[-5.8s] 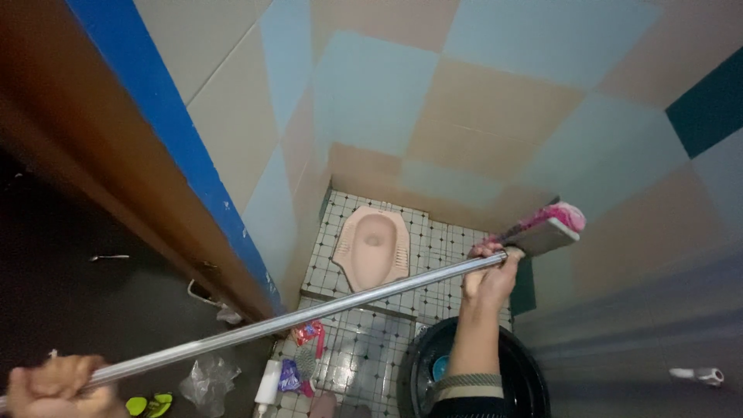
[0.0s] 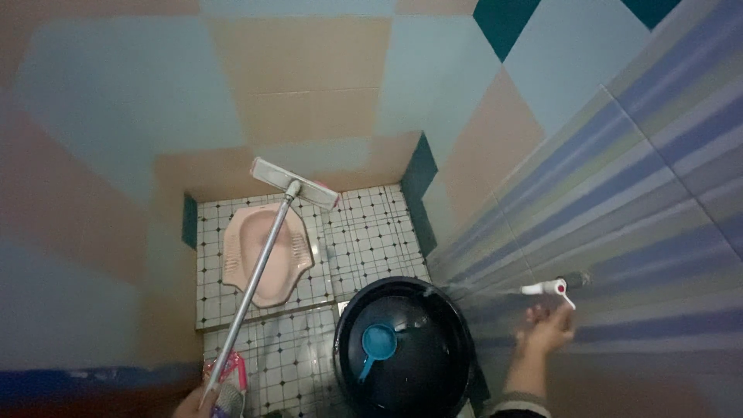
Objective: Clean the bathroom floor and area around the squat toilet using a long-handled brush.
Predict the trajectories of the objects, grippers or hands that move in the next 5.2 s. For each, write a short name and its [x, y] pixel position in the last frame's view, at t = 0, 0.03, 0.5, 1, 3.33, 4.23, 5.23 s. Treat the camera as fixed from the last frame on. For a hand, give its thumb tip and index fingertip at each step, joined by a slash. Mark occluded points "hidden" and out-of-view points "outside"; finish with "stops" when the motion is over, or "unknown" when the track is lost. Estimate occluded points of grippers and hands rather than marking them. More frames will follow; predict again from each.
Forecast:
long-handled floor brush with pink bristles: [258, 273] [258, 273] [260, 275] [280, 291] [215, 274] [229, 261] [240, 240]
left hand: [213, 389]/[212, 390] [213, 389]/[212, 390] [215, 374]/[215, 374] [237, 384]/[236, 386] [243, 317]/[244, 324] [243, 309]/[248, 304] [233, 263]/[240, 266]
right hand: [561, 307]/[566, 309] [561, 307]/[562, 310] [521, 296]/[520, 297] [418, 238]/[412, 230] [239, 401]/[247, 378] [248, 311]/[237, 311] [503, 296]/[496, 288]

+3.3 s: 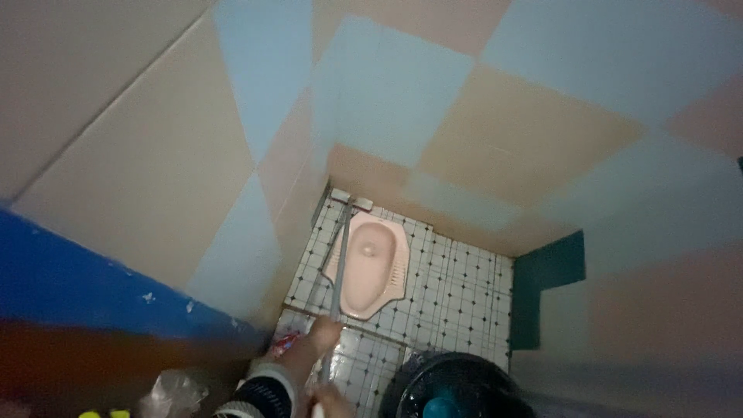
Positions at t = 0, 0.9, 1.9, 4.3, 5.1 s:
long-handled floor brush with pink bristles: [340, 273] [373, 278] [397, 267] [412, 263] [407, 258]
left hand: [345, 325]/[340, 331] [371, 332]/[375, 329] [381, 284]/[386, 291] [407, 268]/[412, 274] [405, 263]/[412, 270]
right hand: [318, 409]/[327, 387] [365, 330]/[354, 324] outside outside [584, 395]/[579, 388]

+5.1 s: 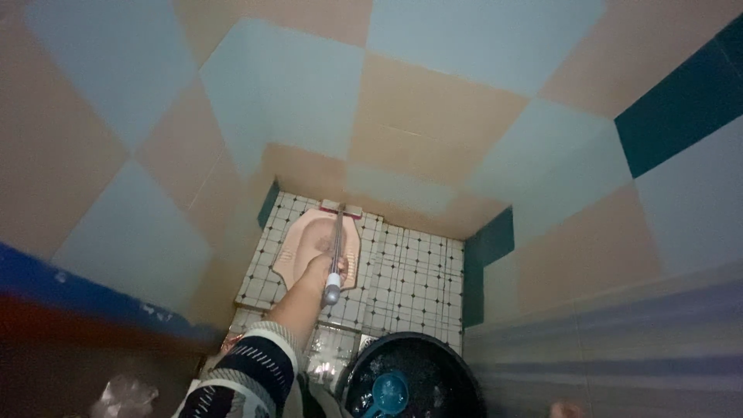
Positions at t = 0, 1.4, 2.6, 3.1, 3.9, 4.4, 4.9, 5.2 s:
long-handled floor brush with pink bristles: [337, 244] [344, 253] [320, 254] [304, 270] [303, 265] [307, 274] [275, 271] [303, 266]
left hand: [336, 249]/[342, 254] [347, 257]/[351, 264] [312, 267]/[329, 273] [293, 281]/[310, 282] [299, 292]/[317, 297] [318, 308]/[319, 320] [295, 302]/[300, 309] [313, 301]/[316, 314]
right hand: [520, 357]/[515, 352] [535, 372]/[550, 362] unknown

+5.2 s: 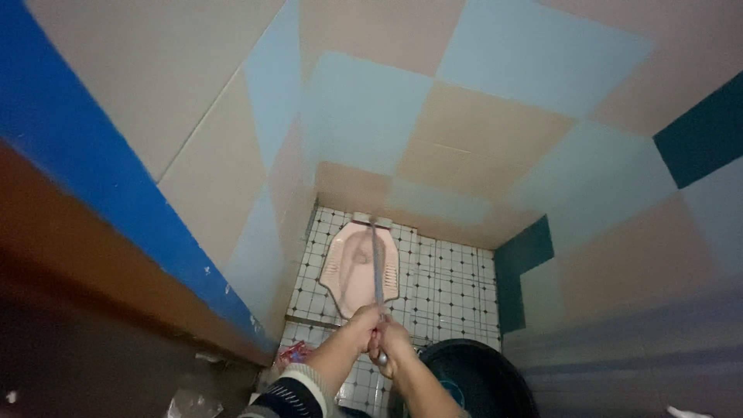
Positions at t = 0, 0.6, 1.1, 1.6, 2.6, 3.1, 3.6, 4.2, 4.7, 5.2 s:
long-handled floor brush with pink bristles: [377, 273] [359, 266] [367, 268] [375, 271] [381, 270] [388, 251] [384, 244] [408, 245] [430, 238] [419, 250]
left hand: [383, 305]/[388, 317] [360, 296]/[361, 306] [370, 296]/[374, 307] [372, 295]/[376, 304] [389, 299]/[395, 308] [402, 274]/[407, 284] [396, 257]/[398, 266] [401, 257]/[408, 262] [421, 253]/[430, 262] [402, 265]/[412, 271]
right hand: [377, 323]/[372, 317] [354, 310]/[349, 305] [365, 310]/[359, 310] [367, 310]/[359, 308] [376, 319]/[377, 314] [390, 319]/[395, 304] [383, 282]/[385, 262] [414, 291]/[412, 275] [432, 276]/[426, 277] [431, 299]/[412, 294]

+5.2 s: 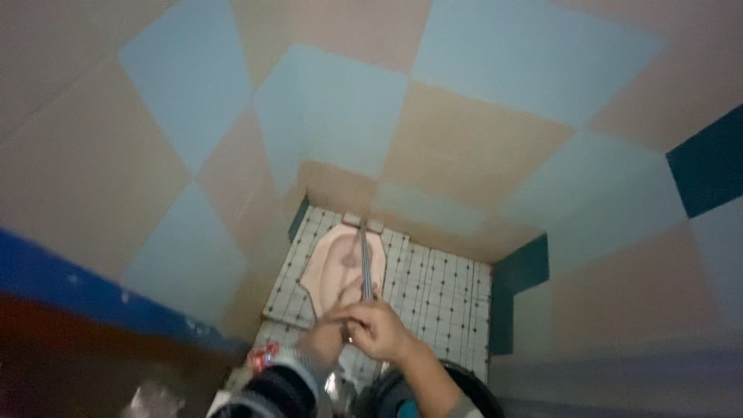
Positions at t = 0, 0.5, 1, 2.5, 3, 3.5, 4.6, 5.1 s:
long-handled floor brush with pink bristles: [366, 267] [352, 235] [342, 238] [320, 246] [347, 257] [368, 251] [352, 252] [323, 236]
left hand: [359, 280]/[367, 287] [373, 245]/[369, 253] [376, 257]/[374, 263] [348, 256]/[346, 261] [378, 272]/[375, 276] [390, 269]/[389, 271] [380, 274]/[375, 275] [347, 257]/[341, 261]
right hand: [353, 329]/[333, 321] [345, 283]/[339, 284] [341, 268]/[342, 262] [327, 291]/[323, 296] [365, 308]/[359, 316] [382, 302]/[376, 307] [365, 305]/[359, 306] [308, 279]/[306, 283]

